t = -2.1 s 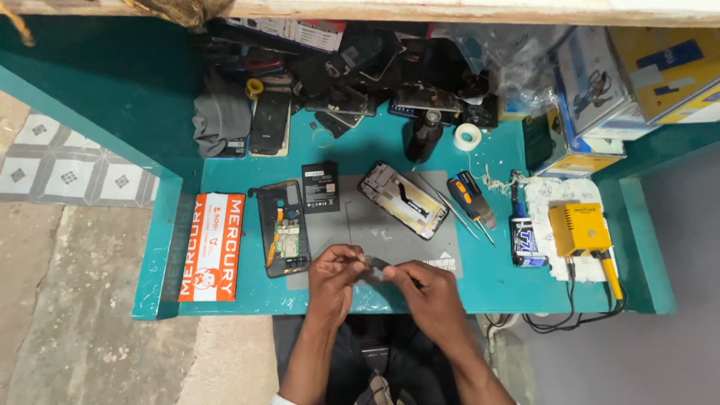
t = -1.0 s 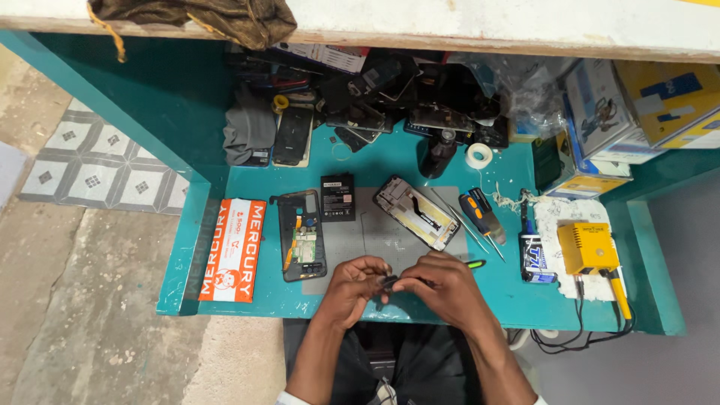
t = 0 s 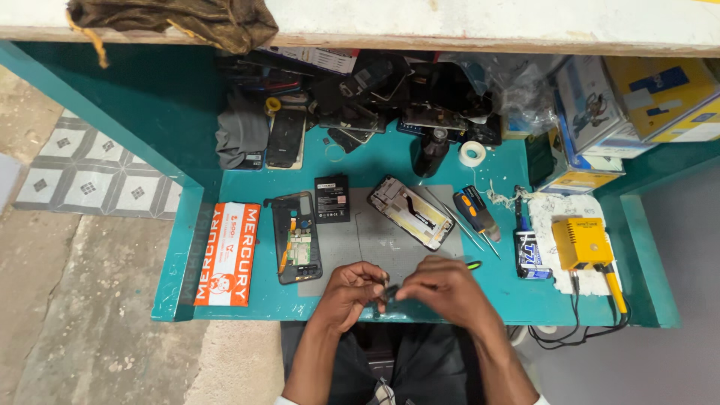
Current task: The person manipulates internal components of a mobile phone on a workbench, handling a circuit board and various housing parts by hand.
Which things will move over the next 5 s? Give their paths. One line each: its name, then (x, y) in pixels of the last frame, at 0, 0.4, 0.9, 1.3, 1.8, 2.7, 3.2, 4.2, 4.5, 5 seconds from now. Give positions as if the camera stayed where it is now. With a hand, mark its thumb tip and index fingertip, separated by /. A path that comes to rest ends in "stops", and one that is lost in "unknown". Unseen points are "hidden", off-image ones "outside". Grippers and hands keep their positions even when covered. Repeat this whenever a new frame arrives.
green and black cleaning brush: (434, 278) (437, 275) (434, 282) (453, 267) (456, 268) (435, 284) (445, 289) (461, 280) (451, 275) (463, 272)
small charging-port circuit board: (385, 289) (386, 286) (387, 289) (390, 287) (393, 282) (392, 285) (397, 285) (422, 263) (403, 266) (390, 271)
left hand: (381, 287)/(382, 279) (380, 285)/(380, 277) (383, 287)/(385, 277) (386, 288)/(388, 278) (392, 286)/(388, 258) (390, 288)/(387, 256) (387, 281)/(391, 270) (370, 271)/(377, 262) (364, 269)/(371, 261) (347, 267)/(355, 260)
right hand: (403, 287)/(402, 286) (402, 281)/(402, 279) (406, 290)/(404, 288) (415, 269)/(414, 264) (420, 266)/(419, 261) (410, 290)/(407, 273) (417, 300)/(405, 290) (448, 284)/(439, 266) (429, 282)/(421, 267) (427, 277)/(433, 249)

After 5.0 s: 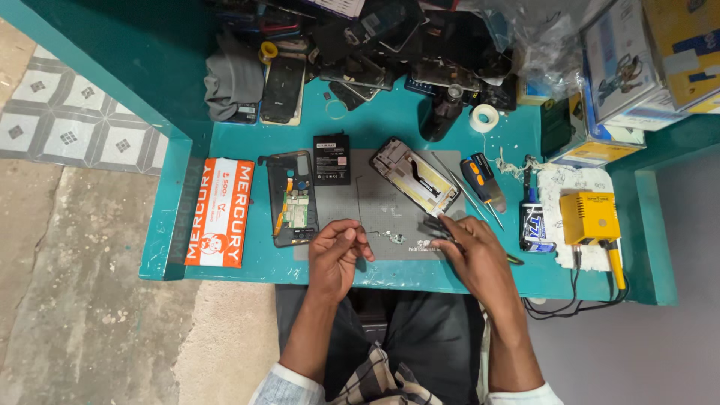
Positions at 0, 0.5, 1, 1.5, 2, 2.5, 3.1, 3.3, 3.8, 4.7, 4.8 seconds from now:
green and black cleaning brush: (472, 242) (451, 236) (445, 231) (445, 224) stops
small charging-port circuit board: (394, 237) (394, 237) (394, 237) (394, 237) (394, 237) (394, 237) (405, 216) stops
phone motherboard: (297, 210) (297, 210) (297, 210) (300, 208) (292, 201) (353, 223) (364, 236) (367, 238) (367, 241) (372, 240) (374, 242)
left hand: (349, 231)/(358, 224) (352, 234)/(358, 227) (339, 228)/(335, 219) (311, 215)/(289, 193) (301, 209)/(280, 179) (343, 218)/(359, 223) (354, 230)/(361, 223) (361, 235)/(363, 226) (369, 240)/(369, 231) (365, 246)/(362, 235) (373, 253)/(365, 245)
right hand: (432, 245)/(441, 217) (425, 234)/(424, 217) (415, 225)/(419, 217) (412, 226)/(420, 217) (413, 223)/(420, 216) (398, 249)/(407, 228) (403, 226)/(411, 214) (404, 228)/(406, 216) (377, 247)/(379, 226) (389, 246)/(391, 225) (390, 244)/(391, 224)

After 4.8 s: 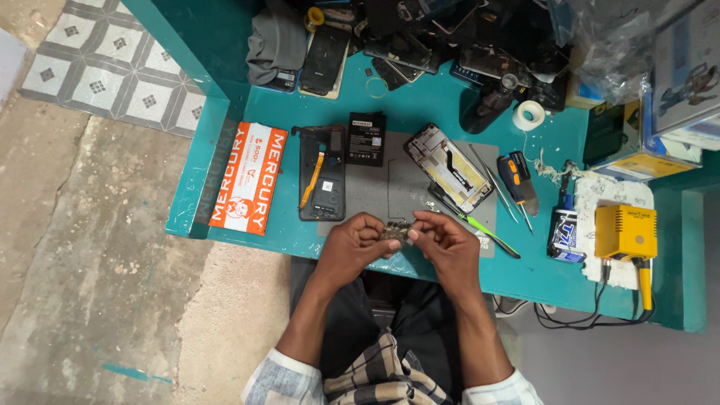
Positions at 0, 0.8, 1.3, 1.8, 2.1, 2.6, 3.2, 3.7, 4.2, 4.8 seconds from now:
phone motherboard: (396, 232) (395, 240) (418, 236) (418, 239) (420, 243) (419, 240) (417, 234) (418, 235) (420, 246) (420, 242)
left hand: (395, 243)/(387, 233) (397, 252)/(392, 239) (394, 243)/(397, 226) (399, 243)/(397, 237) (403, 246)/(398, 240) (399, 243)/(398, 242) (395, 238)/(395, 238) (398, 239)/(398, 236) (398, 247)/(405, 233) (397, 246)/(402, 223)
right hand: (413, 236)/(416, 215) (408, 251)/(407, 240) (430, 232)/(431, 222) (429, 229)/(430, 218) (432, 232)/(433, 219) (433, 236)/(433, 215) (425, 252)/(428, 213) (425, 251)/(429, 217) (441, 243)/(437, 242) (441, 240)/(436, 237)

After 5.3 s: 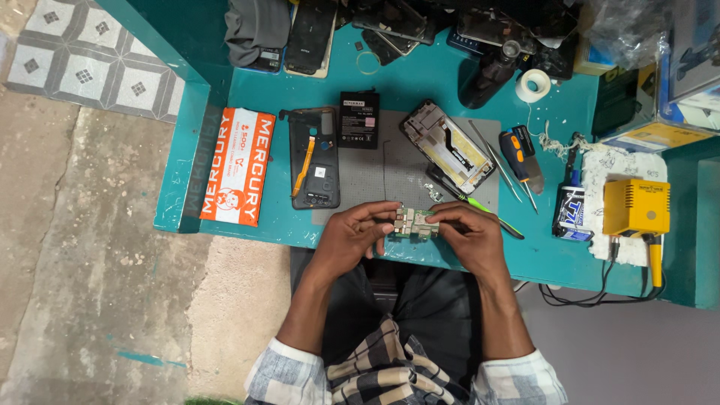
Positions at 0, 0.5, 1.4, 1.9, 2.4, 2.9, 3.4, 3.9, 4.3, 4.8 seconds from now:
left hand: (391, 228)/(396, 205) (392, 229)/(396, 206) (393, 222)/(398, 209) (393, 220)/(398, 212) (397, 231)/(397, 217) (397, 241)/(399, 223) (401, 246)/(396, 236) (405, 244)/(401, 231) (406, 250)/(400, 208) (398, 226)/(402, 213)
right hand: (436, 228)/(431, 218) (437, 227)/(430, 218) (439, 220)/(428, 216) (438, 222)/(427, 217) (432, 229)/(436, 218) (439, 232)/(442, 228) (437, 233)/(442, 231) (436, 231)/(436, 228) (437, 227)/(438, 224) (432, 231)/(428, 226)

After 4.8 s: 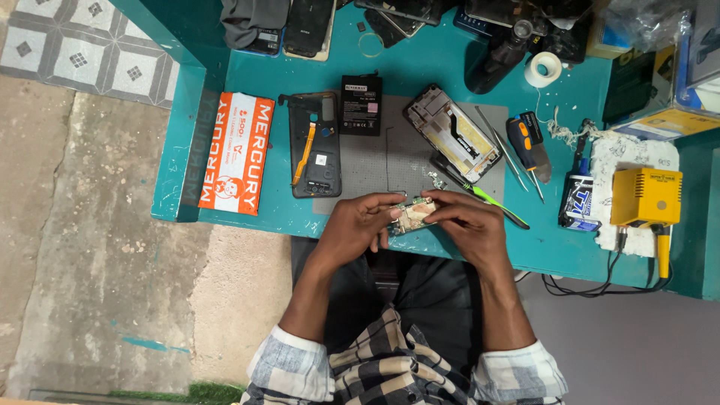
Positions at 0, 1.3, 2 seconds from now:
phone motherboard: (413, 215) (379, 185) (396, 191)
thin black antenna cable: (387, 160) (387, 160) (392, 146)
left hand: (398, 213)/(402, 200) (369, 191)/(365, 183) (387, 188)/(387, 173)
right hand: (433, 218)/(429, 214) (393, 226)/(407, 183) (399, 224)/(410, 184)

